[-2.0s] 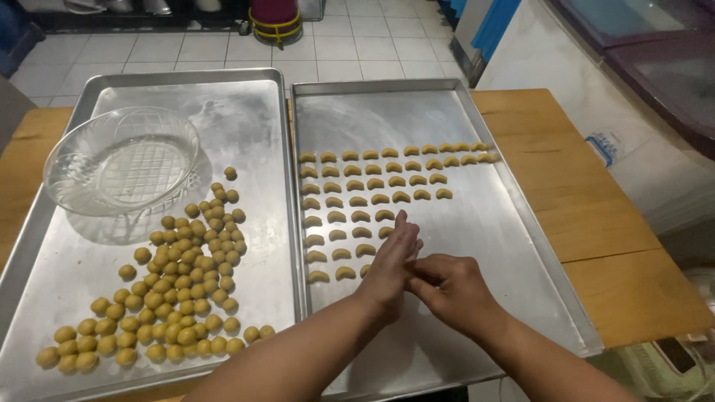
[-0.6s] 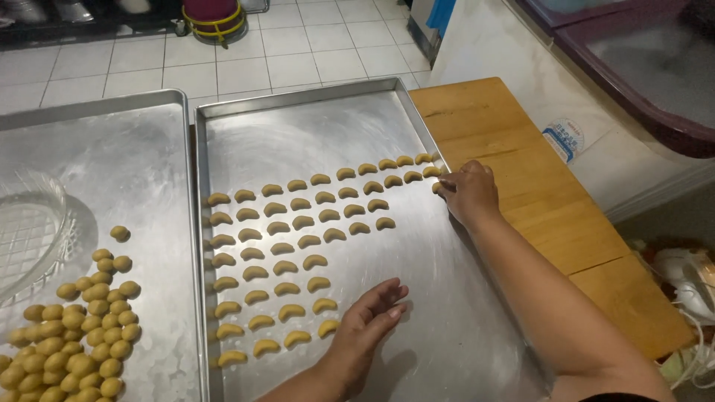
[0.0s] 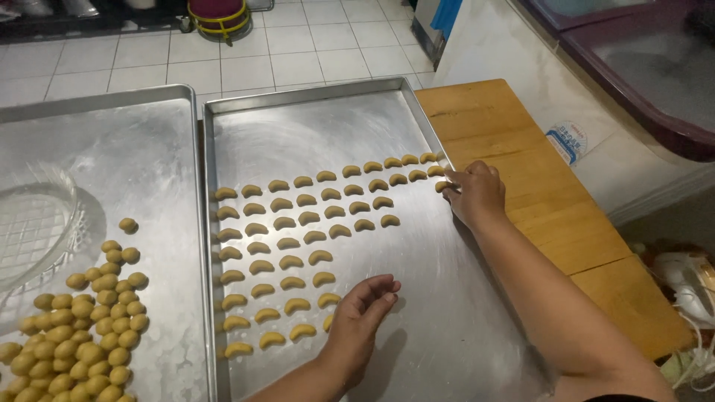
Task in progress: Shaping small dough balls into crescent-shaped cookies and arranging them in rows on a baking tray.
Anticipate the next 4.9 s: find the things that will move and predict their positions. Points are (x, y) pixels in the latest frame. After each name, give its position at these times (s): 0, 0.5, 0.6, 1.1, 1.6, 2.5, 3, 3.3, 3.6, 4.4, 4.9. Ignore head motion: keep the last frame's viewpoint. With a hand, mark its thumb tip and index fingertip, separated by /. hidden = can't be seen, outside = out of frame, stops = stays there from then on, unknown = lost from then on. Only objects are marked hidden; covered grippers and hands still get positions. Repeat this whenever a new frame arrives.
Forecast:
yellow dough piece: (137, 280) (137, 280) (137, 280) (137, 280) hidden hidden hidden hidden hidden (272, 372) hidden
left hand: (392, 296)/(394, 279) (323, 299)/(333, 276) (276, 311)/(287, 282) (11, 353)/(20, 327) (9, 343)/(22, 319) (144, 321)/(237, 276) (200, 312)/(285, 298) outside/(210, 332) (107, 386)/(219, 311) (158, 335)/(264, 282) (164, 360)/(256, 286)
right hand: (444, 190)/(446, 174) (405, 222)/(404, 200) (380, 245)/(377, 226) (207, 335)/(174, 315) (130, 289)/(139, 284) outside/(114, 395) outside/(252, 326) outside/(228, 321) (228, 382)/(263, 269) (242, 380)/(262, 264) outside/(243, 292)

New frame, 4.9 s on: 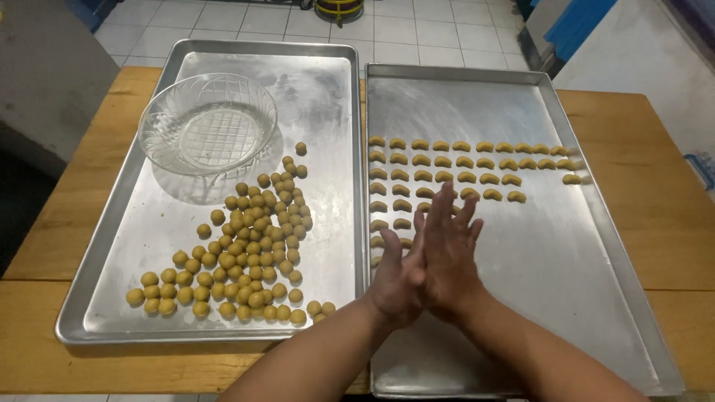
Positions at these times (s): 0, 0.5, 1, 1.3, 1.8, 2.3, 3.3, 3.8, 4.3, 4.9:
yellow dough piece: hidden hidden hidden hidden hidden (410, 267) (408, 267) (504, 225) (564, 172) (549, 177)
left hand: (379, 231)/(438, 202) (392, 333)/(400, 231) (374, 237)/(427, 210) (374, 239)/(445, 198) (373, 245)/(423, 211) (348, 224)/(412, 203) (383, 231)/(391, 205) (466, 218)/(448, 205) (520, 243)/(514, 239) (505, 234)/(500, 227)
right hand: (415, 278)/(435, 202) (396, 291)/(436, 209) (404, 314)/(413, 222) (408, 272)/(405, 214) (409, 283)/(430, 207) (427, 247)/(423, 214) (406, 269)/(405, 260) (505, 228)/(508, 218) (563, 173)/(567, 170) (552, 176)/(550, 174)

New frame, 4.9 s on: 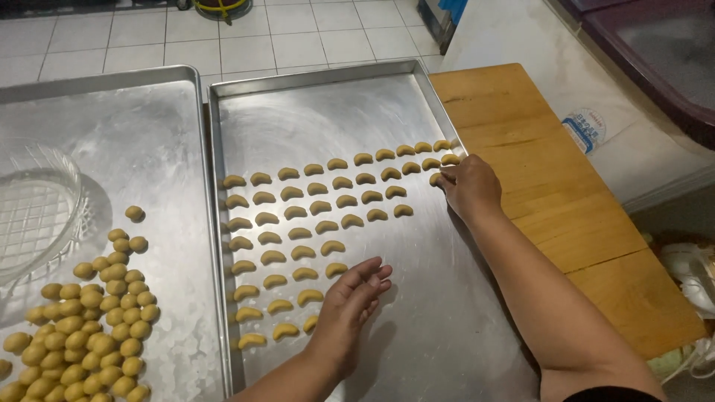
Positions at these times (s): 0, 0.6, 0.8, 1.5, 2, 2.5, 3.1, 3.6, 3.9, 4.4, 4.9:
yellow dough piece: (139, 245) (139, 245) (139, 245) (139, 245) (140, 279) (142, 326) hidden hidden hidden hidden hidden
left hand: (378, 279)/(381, 260) (368, 276)/(375, 262) (341, 277)/(351, 260) (10, 363)/(21, 334) outside/(5, 334) (74, 343)/(109, 299) (172, 291)/(245, 289) (183, 291)/(255, 262) outside/(184, 335) outside/(193, 316) (182, 320)/(245, 270)
right hand: (440, 176)/(440, 172) (449, 169)/(450, 163) (427, 188)/(427, 176) (218, 302)/(210, 285) (155, 248)/(149, 223) (147, 339)/(144, 309) outside/(177, 338) outside/(230, 306) (209, 401)/(224, 299) (236, 391)/(253, 260) outside/(187, 332)

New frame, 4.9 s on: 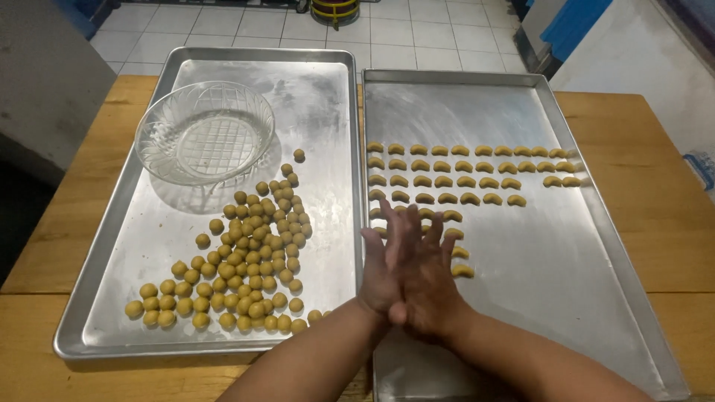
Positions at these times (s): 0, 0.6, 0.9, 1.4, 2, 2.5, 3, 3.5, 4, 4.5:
yellow dough piece: hidden hidden hidden hidden (425, 270) (408, 265) (443, 278) (498, 264) (537, 181) (524, 186)
left hand: (367, 226)/(411, 204) (378, 240)/(422, 202) (374, 236)/(421, 203) (393, 287)/(425, 204) (365, 231)/(432, 213) (347, 223)/(398, 201) (434, 234)/(443, 218) (502, 240)/(477, 219) (498, 239)/(496, 221) (488, 234)/(491, 222)
right hand: (394, 321)/(384, 229) (421, 247)/(454, 185) (408, 268)/(431, 194) (431, 245)/(451, 184) (439, 240)/(461, 177) (406, 279)/(405, 255) (443, 282)/(440, 272) (501, 268)/(498, 260) (540, 183)/(541, 176) (526, 185)/(529, 179)

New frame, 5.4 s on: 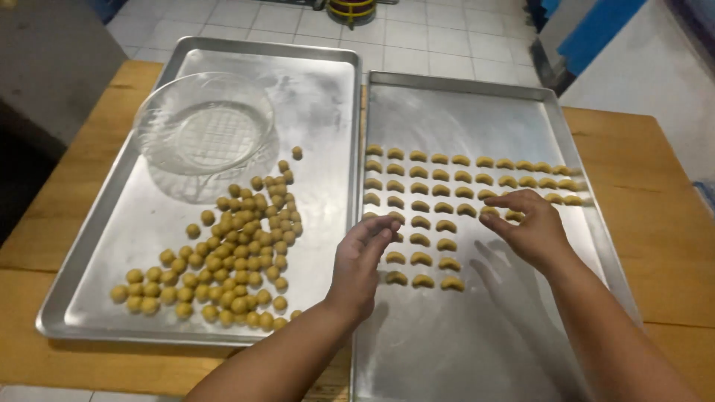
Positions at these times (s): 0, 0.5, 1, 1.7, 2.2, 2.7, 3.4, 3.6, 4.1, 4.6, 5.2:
handful of yellow dough balls: (286, 175) (286, 175) (281, 167) (291, 215) (305, 274) (306, 284) (306, 284) (306, 284) hidden hidden hidden
handful of yellow dough balls: hidden hidden hidden hidden (252, 211) (252, 211) (262, 214) (273, 231) (300, 277) (315, 275) hidden
handful of yellow dough balls: hidden hidden hidden (226, 197) (226, 197) (226, 197) (226, 197) (226, 197) (226, 197) (226, 197) (234, 222)
left hand: (387, 229)/(392, 219) (234, 237)/(244, 223) (210, 243)/(217, 227) (220, 241)/(230, 228) (219, 240)/(232, 227) (210, 240)/(224, 226) (204, 242)/(217, 229) (202, 242)/(216, 228) (205, 241)/(217, 226) (186, 246)/(195, 231) (137, 254)/(148, 240)
right hand: (483, 218)/(487, 200) (342, 210)/(336, 191) (298, 187)/(280, 144) (284, 240)/(288, 218) (312, 284)/(298, 264) (321, 262)/(310, 254) (248, 242)/(266, 204) (267, 254)/(281, 232) (292, 285)/(282, 276) (270, 226)/(265, 197) (219, 230)/(245, 219)

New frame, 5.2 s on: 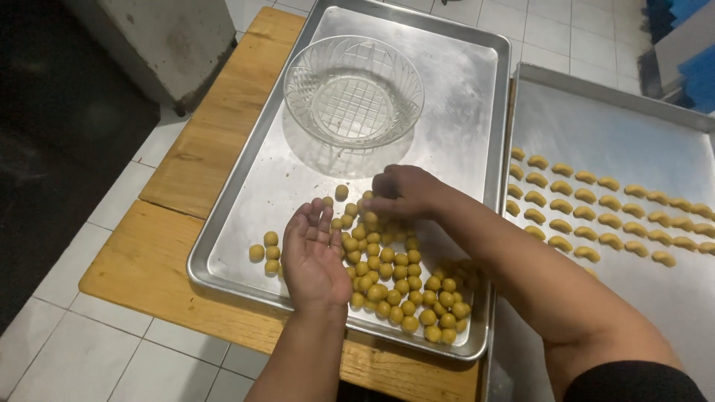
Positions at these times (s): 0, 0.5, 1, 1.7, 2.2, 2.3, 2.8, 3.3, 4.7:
yellow dough piece: hidden hidden (495, 233) (608, 299) hidden hidden hidden hidden hidden
handful of yellow dough balls: (373, 202) (451, 242) (452, 236) stops
left hand: (300, 220)/(307, 207) (319, 218)/(325, 205) (366, 222)/(373, 205) (582, 219)/(657, 248) (575, 251)/(652, 233) (535, 230)/(586, 231) (528, 233)/(626, 247) (611, 275)/(709, 253) (520, 256)/(579, 239)
right hand: (362, 208)/(375, 199) (468, 246)/(454, 226) (491, 237)/(479, 222) (678, 300)/(643, 236) (602, 332)/(635, 237) (562, 396)/(593, 292) (540, 373)/(596, 268) (574, 340)/(615, 249) (580, 350)/(609, 245)

